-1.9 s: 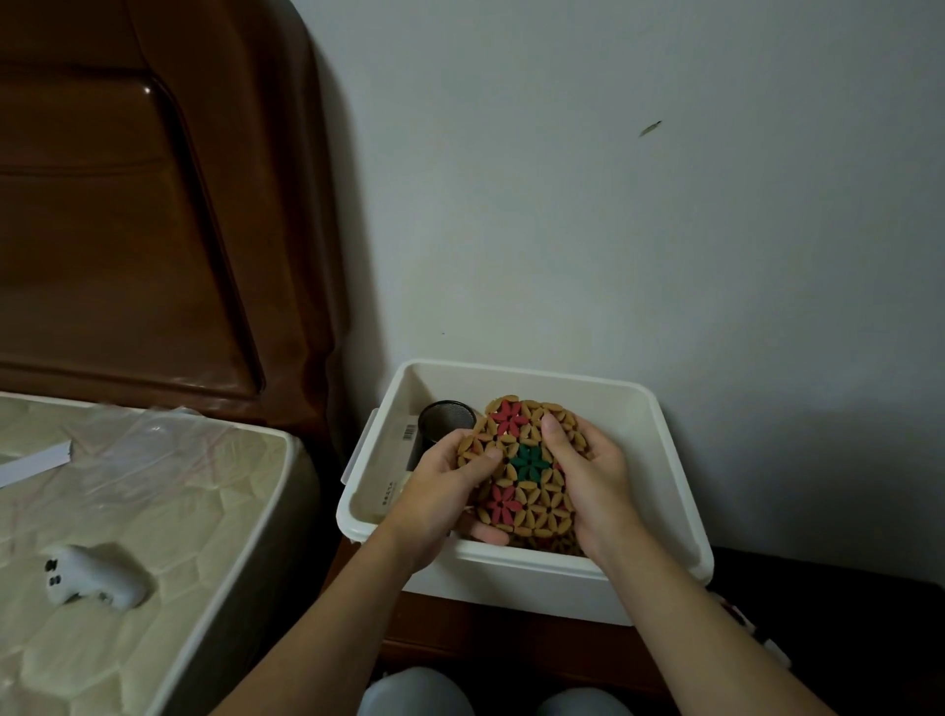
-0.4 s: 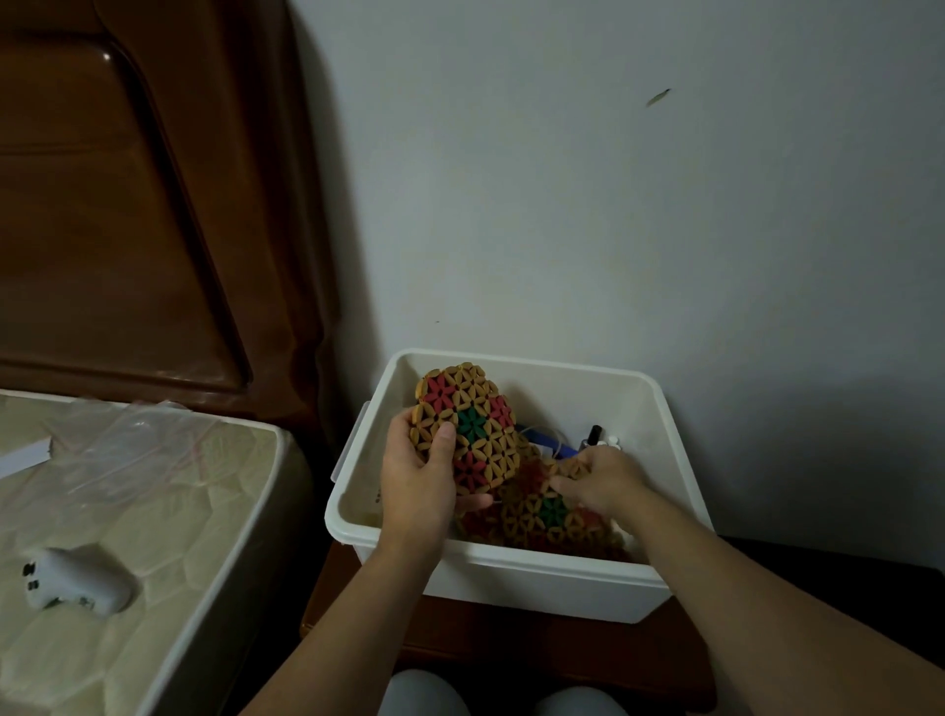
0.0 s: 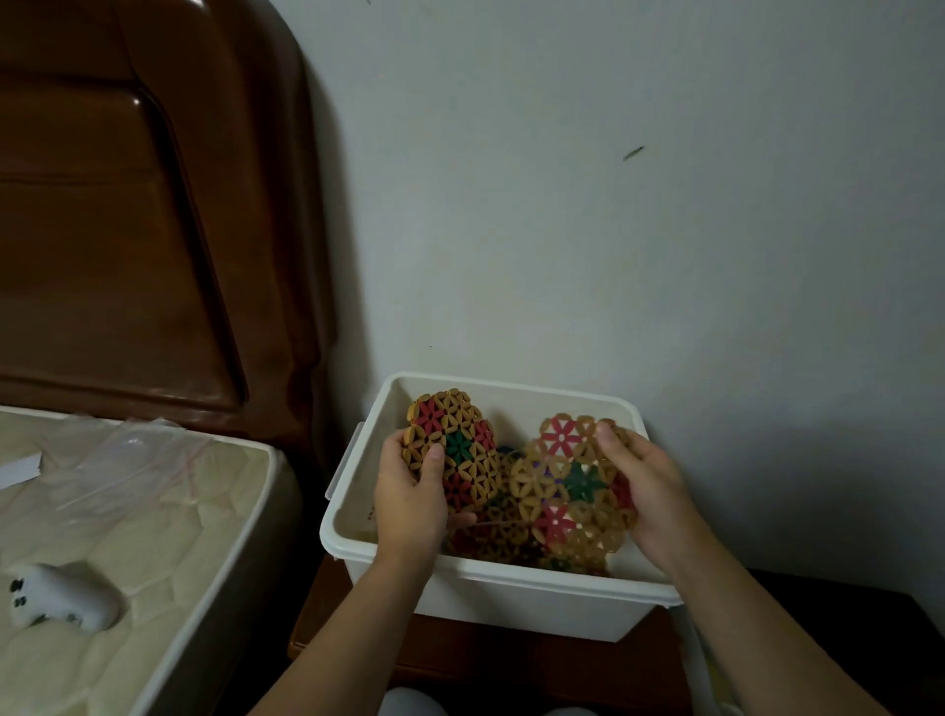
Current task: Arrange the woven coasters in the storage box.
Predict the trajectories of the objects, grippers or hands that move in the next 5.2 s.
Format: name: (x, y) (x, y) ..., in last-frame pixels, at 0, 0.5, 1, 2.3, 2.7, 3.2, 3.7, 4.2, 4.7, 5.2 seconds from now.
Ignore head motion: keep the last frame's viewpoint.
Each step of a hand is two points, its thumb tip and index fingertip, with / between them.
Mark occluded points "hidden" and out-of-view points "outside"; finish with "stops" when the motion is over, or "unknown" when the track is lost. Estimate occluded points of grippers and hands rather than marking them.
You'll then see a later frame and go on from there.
stack of woven coasters: (453, 447) (493, 472) (497, 476) (451, 444) (448, 444) (445, 447) (473, 459) (481, 467) (497, 466) (496, 470)
woven flower-pattern coaster: (573, 484) (499, 471) (501, 476) hidden hidden hidden hidden hidden hidden hidden
woven flower-pattern coaster: (495, 531) hidden hidden (494, 518) (505, 494) (551, 489) (559, 442) (511, 462) (502, 466) (498, 470)
left hand: (435, 442)/(426, 431) (469, 463)/(478, 440) (479, 458)/(478, 448) (431, 438)/(419, 429) (425, 438)/(415, 426) (428, 439)/(416, 429) (452, 447)/(449, 436) (453, 446)/(461, 436) (456, 443)/(472, 442) (431, 434)/(468, 437)
right hand: (595, 430)/(582, 431) (518, 409)/(509, 419) (515, 409)/(535, 413) (512, 524)/(517, 522) (516, 496)/(511, 485) (580, 438)/(554, 450) (606, 461)/(577, 428) (532, 453)/(542, 427) (511, 474)/(529, 427) (506, 477)/(529, 420)

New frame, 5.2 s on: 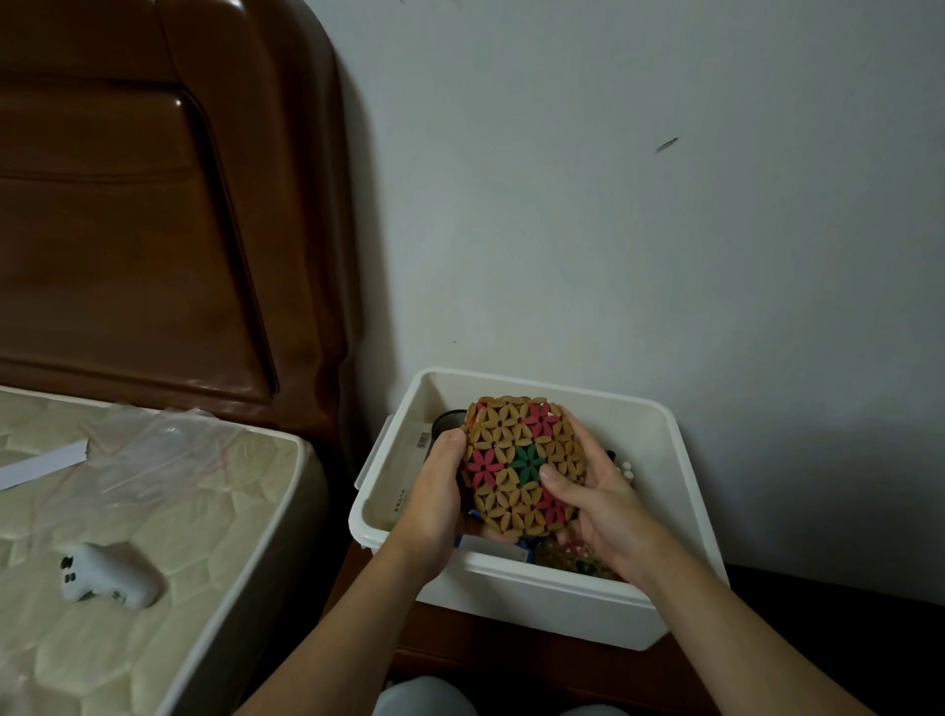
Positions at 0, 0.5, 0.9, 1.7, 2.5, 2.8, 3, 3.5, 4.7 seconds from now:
stack of woven coasters: (523, 465) (522, 467) (514, 455) (545, 436) (521, 457) (517, 454) (517, 454) (511, 450) (553, 459)
woven flower-pattern coaster: (524, 465) (522, 467) (514, 455) (545, 436) hidden hidden hidden hidden hidden
woven flower-pattern coaster: (573, 559) (573, 559) (573, 559) (573, 559) (579, 559) (585, 561) (588, 560) (630, 443) (557, 453)
left hand: (458, 428)/(494, 432) (463, 423)/(502, 429) (492, 432)/(483, 428) (543, 420)/(523, 404) (517, 440)/(499, 433) (513, 438)/(496, 433) (513, 437)/(495, 433) (508, 433)/(489, 429) (541, 433)/(554, 434)
right hand: (533, 473)/(555, 416) (532, 477)/(559, 409) (539, 466)/(567, 408) (606, 398)/(595, 385) (588, 570)/(596, 547) (585, 552)/(604, 542) (595, 553)/(609, 534) (623, 401)/(627, 428) (564, 410)/(598, 407)

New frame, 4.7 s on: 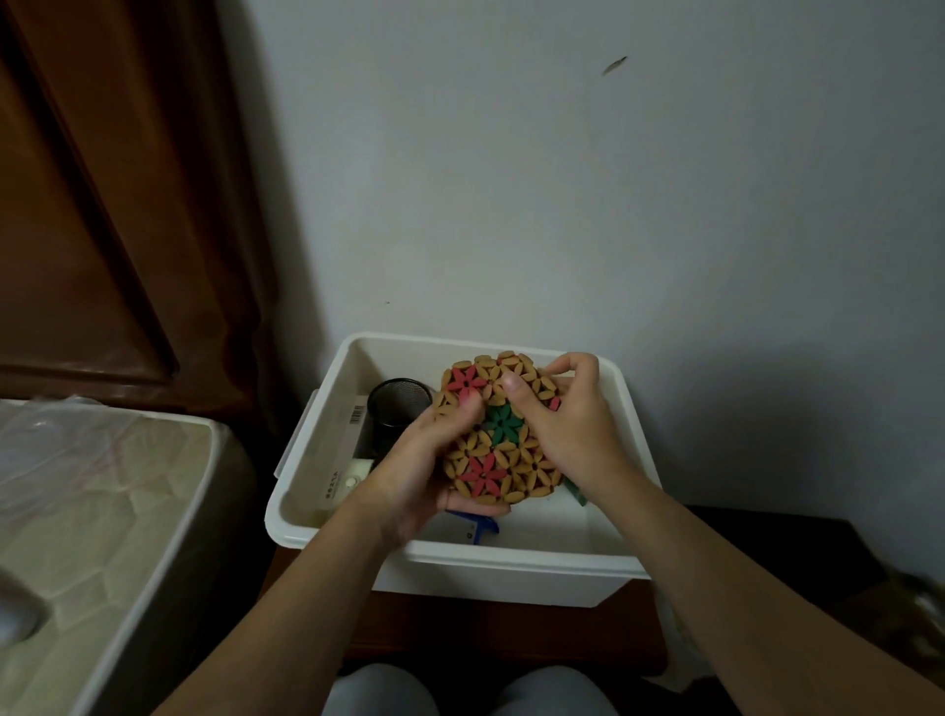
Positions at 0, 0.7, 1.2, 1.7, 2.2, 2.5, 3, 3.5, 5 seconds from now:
stack of woven coasters: (499, 428) (449, 405) (451, 408) (463, 421) (466, 423) (465, 423) (458, 418) (461, 420) (585, 481)
small green tube: (576, 492) (552, 463) (563, 461) (576, 458) (568, 464) (566, 467) (571, 452) (570, 452) hidden
left hand: (484, 402)/(498, 401) (442, 407)/(426, 389) (444, 407)/(429, 390) (460, 418)/(446, 399) (463, 420)/(451, 403) (461, 418)/(449, 402) (456, 414)/(442, 400) (458, 417)/(444, 401) (481, 486)/(508, 476)
right hand: (509, 374)/(545, 368) (567, 506)/(563, 495) (580, 475)/(570, 444) (570, 452)/(576, 441) (567, 471)/(570, 446) (563, 453)/(565, 429) (576, 447)/(576, 431) (571, 445)/(577, 425) (558, 459)/(588, 418)

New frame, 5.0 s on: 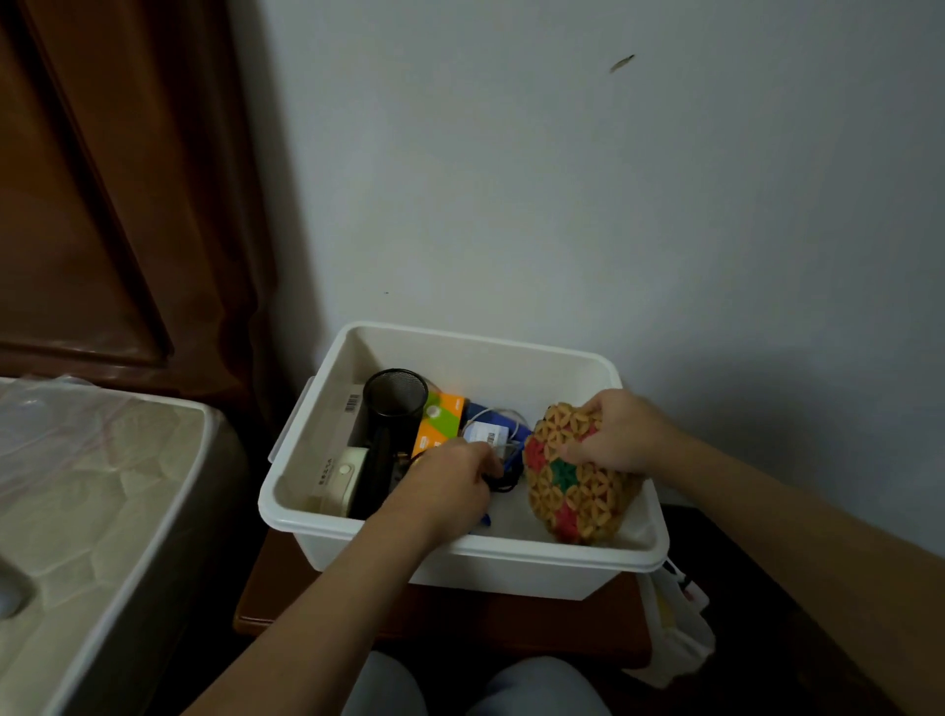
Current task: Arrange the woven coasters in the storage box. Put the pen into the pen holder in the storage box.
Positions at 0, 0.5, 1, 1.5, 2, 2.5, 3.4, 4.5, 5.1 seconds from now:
stack of woven coasters: (577, 475) (554, 501) (544, 508) (571, 487) (585, 464) (563, 491) (529, 511) (510, 518) (510, 518)
left hand: (474, 477)/(501, 468) (468, 504)/(492, 504) (471, 520)/(466, 492) (474, 495)/(494, 478) (487, 532)/(507, 520) (478, 506)/(482, 479) (465, 515)/(474, 486) (407, 477)/(410, 446) (384, 462)/(377, 421)
right hand: (552, 453)/(582, 414) (536, 494)/(554, 460) (550, 500)/(552, 470) (554, 484)/(576, 452) (568, 459)/(589, 439) (554, 492)/(565, 459) (545, 517)/(544, 486) (486, 466)/(507, 447) (538, 338)/(540, 365)

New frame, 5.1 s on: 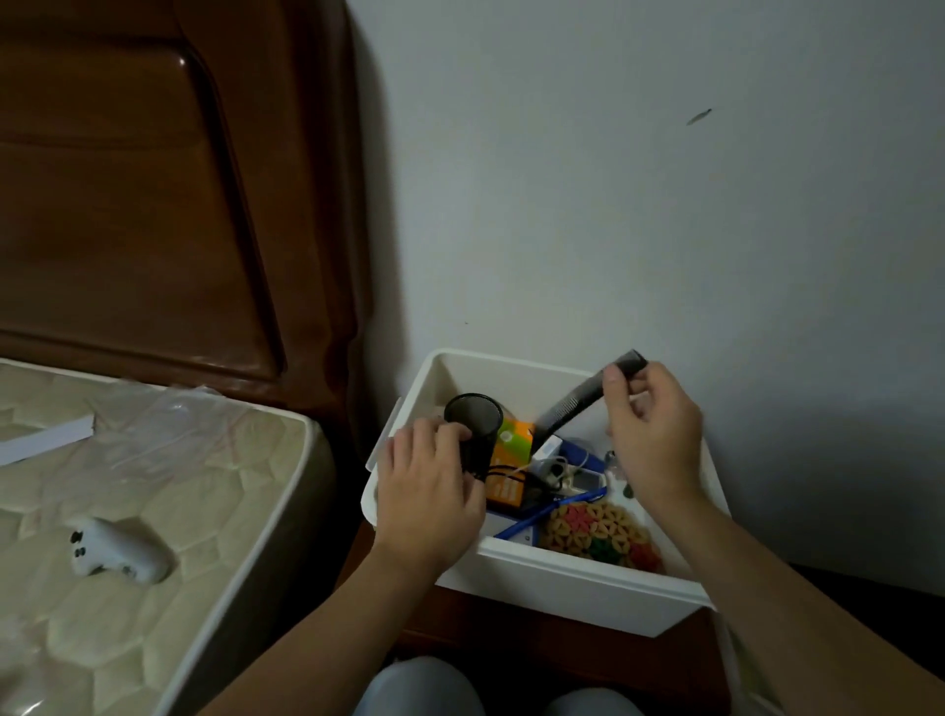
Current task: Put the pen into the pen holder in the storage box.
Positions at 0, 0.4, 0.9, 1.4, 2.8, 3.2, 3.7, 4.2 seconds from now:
flat dark comb: (588, 393) (490, 394) (490, 398) hidden hidden hidden hidden hidden
blue pen: (524, 523) (524, 523) (524, 523) (524, 523) (481, 424) (476, 423) (460, 401) hidden
blue pen: (579, 497) (579, 497) (579, 497) hidden (546, 506) (556, 503) (623, 464) (603, 475)
left hand: (469, 475)/(463, 438) (439, 458)/(387, 403) (458, 462)/(462, 404) (487, 479)/(497, 483) (499, 437)/(490, 455) (494, 436)/(486, 451) (469, 395)/(465, 380) (462, 407)/(458, 382)
right hand: (615, 369)/(616, 395) (508, 370)/(513, 388) (580, 419)/(562, 421) (539, 523)/(533, 501) (552, 503)/(564, 500) (544, 507)/(556, 499) (610, 455)/(616, 477) (597, 468)/(606, 488)

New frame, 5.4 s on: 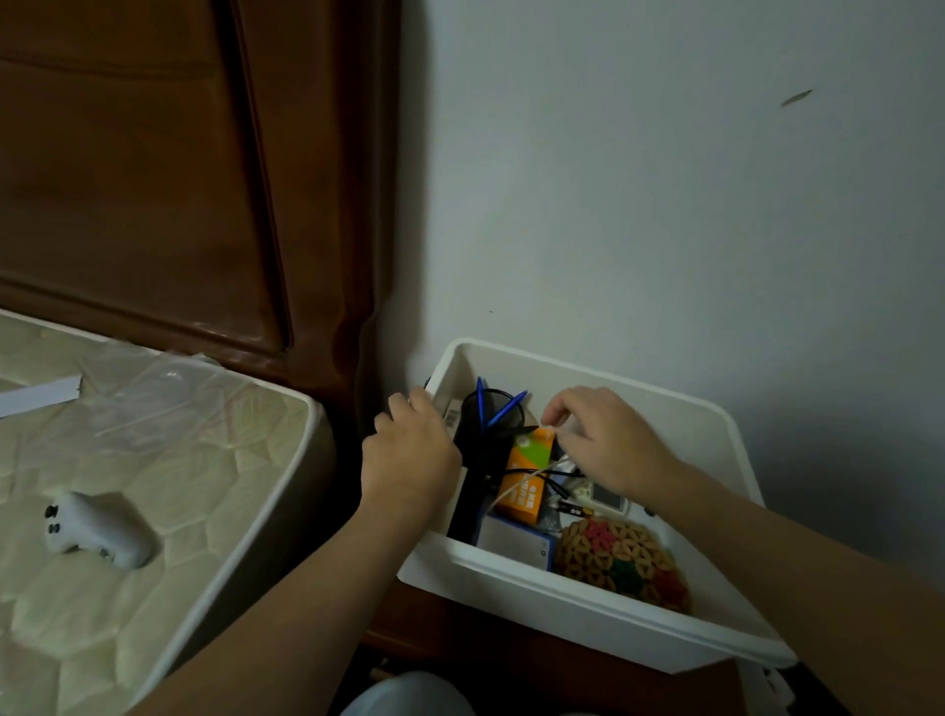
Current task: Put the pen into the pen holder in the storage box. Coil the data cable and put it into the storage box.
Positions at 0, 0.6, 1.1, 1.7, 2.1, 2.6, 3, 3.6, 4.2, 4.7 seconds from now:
white data cable: (534, 475) (534, 475) (549, 462) (554, 437) (580, 366) (665, 333) (643, 271) (803, 291) outside outside
left hand: (438, 424)/(423, 398) (526, 484)/(519, 467) (542, 497)/(529, 471) (532, 464)/(529, 498) (547, 403)/(557, 438) (553, 446)/(551, 491) (609, 308)/(644, 340) (625, 535)/(654, 457) outside outside
right hand: (562, 435)/(548, 427) (582, 484)/(569, 448) (559, 455)/(561, 454) (592, 423)/(574, 435) (630, 337)/(595, 365) (765, 321)/(717, 334) (576, 507)/(572, 476) (898, 209)/(825, 267) outside outside

